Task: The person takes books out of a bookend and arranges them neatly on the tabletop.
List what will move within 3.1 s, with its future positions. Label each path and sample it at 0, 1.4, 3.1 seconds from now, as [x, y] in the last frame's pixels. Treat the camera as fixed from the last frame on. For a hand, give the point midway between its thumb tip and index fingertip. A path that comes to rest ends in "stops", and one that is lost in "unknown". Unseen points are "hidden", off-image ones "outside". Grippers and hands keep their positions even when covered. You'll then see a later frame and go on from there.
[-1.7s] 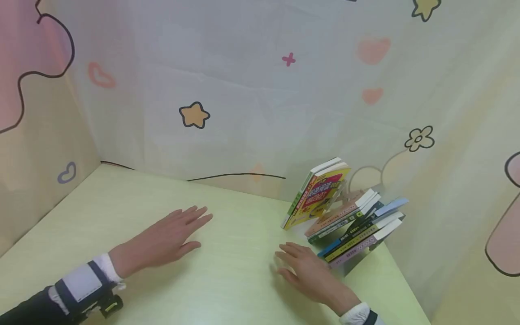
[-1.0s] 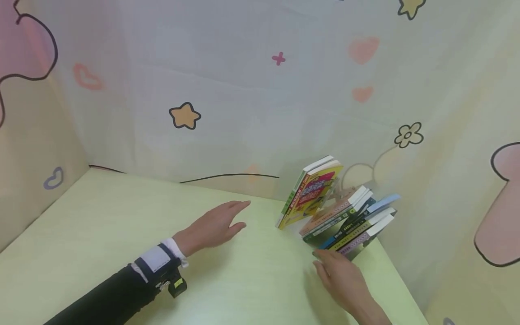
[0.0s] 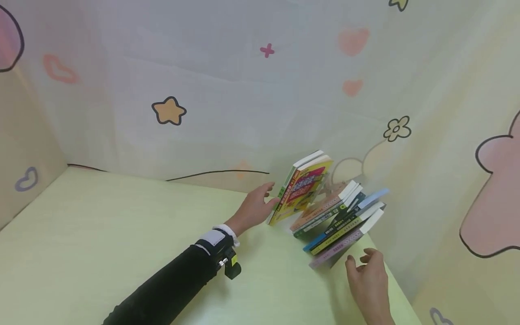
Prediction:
left hand: [280, 189] [294, 187] [285, 191]
right hand: [355, 248] [350, 232] unknown

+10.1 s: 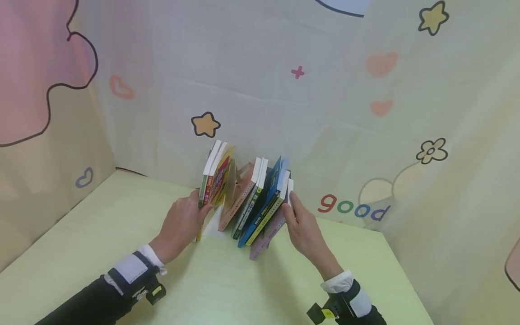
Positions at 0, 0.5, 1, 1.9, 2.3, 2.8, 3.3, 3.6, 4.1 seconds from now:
purple book: [272, 227] [273, 226] [277, 227] [274, 258] [268, 270] [262, 276] [249, 275] [236, 274] [227, 268]
left hand: [216, 198] [217, 189] [216, 189] [212, 184] [212, 185] [211, 185] [209, 186] [206, 196] [228, 244]
right hand: [289, 194] [293, 200] [298, 215] [309, 234] [303, 242] [297, 248] [284, 245] [273, 245] [261, 240]

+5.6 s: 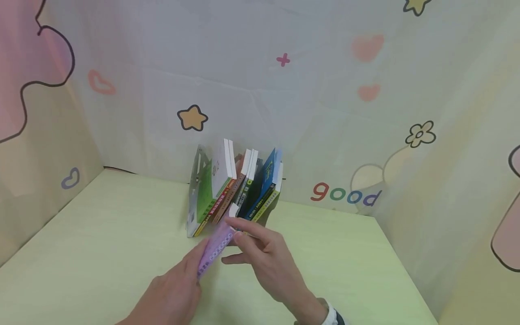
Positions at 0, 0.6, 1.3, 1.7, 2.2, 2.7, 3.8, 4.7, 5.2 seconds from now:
purple book: [216, 247] [208, 254] [194, 257] [180, 256] [167, 257] [147, 262] [130, 273] [123, 280] [121, 282]
left hand: [212, 254] [207, 244] [192, 235] [180, 233] [167, 234] [150, 235] [137, 247] [132, 259] [129, 265]
right hand: [234, 222] [239, 225] [249, 230] [254, 231] [255, 232] [274, 220] [283, 186] [279, 184] [278, 185]

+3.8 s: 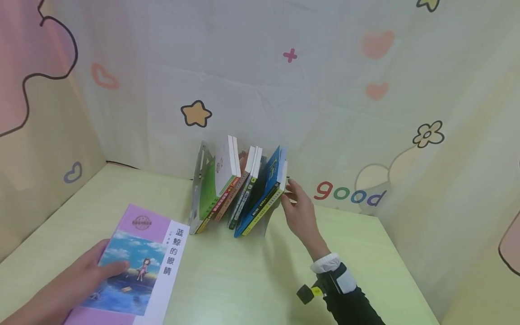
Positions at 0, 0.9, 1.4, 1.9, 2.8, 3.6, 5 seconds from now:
purple book: [132, 271] [125, 278] [123, 280] [123, 282] [124, 287] [122, 288] [130, 286]
left hand: [139, 244] [134, 255] [131, 261] unknown

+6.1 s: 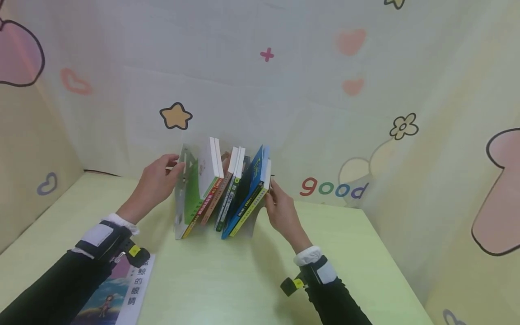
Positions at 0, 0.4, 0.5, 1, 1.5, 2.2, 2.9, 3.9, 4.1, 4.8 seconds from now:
yellow book: [250, 208] [250, 208] [250, 208] [250, 208] [250, 208] [251, 210] [256, 211] [262, 226] [268, 236] [277, 256]
right hand: [267, 182] [268, 182] [268, 182] [273, 181] [265, 183] [265, 187] [269, 199] [279, 220] [288, 227] [306, 238]

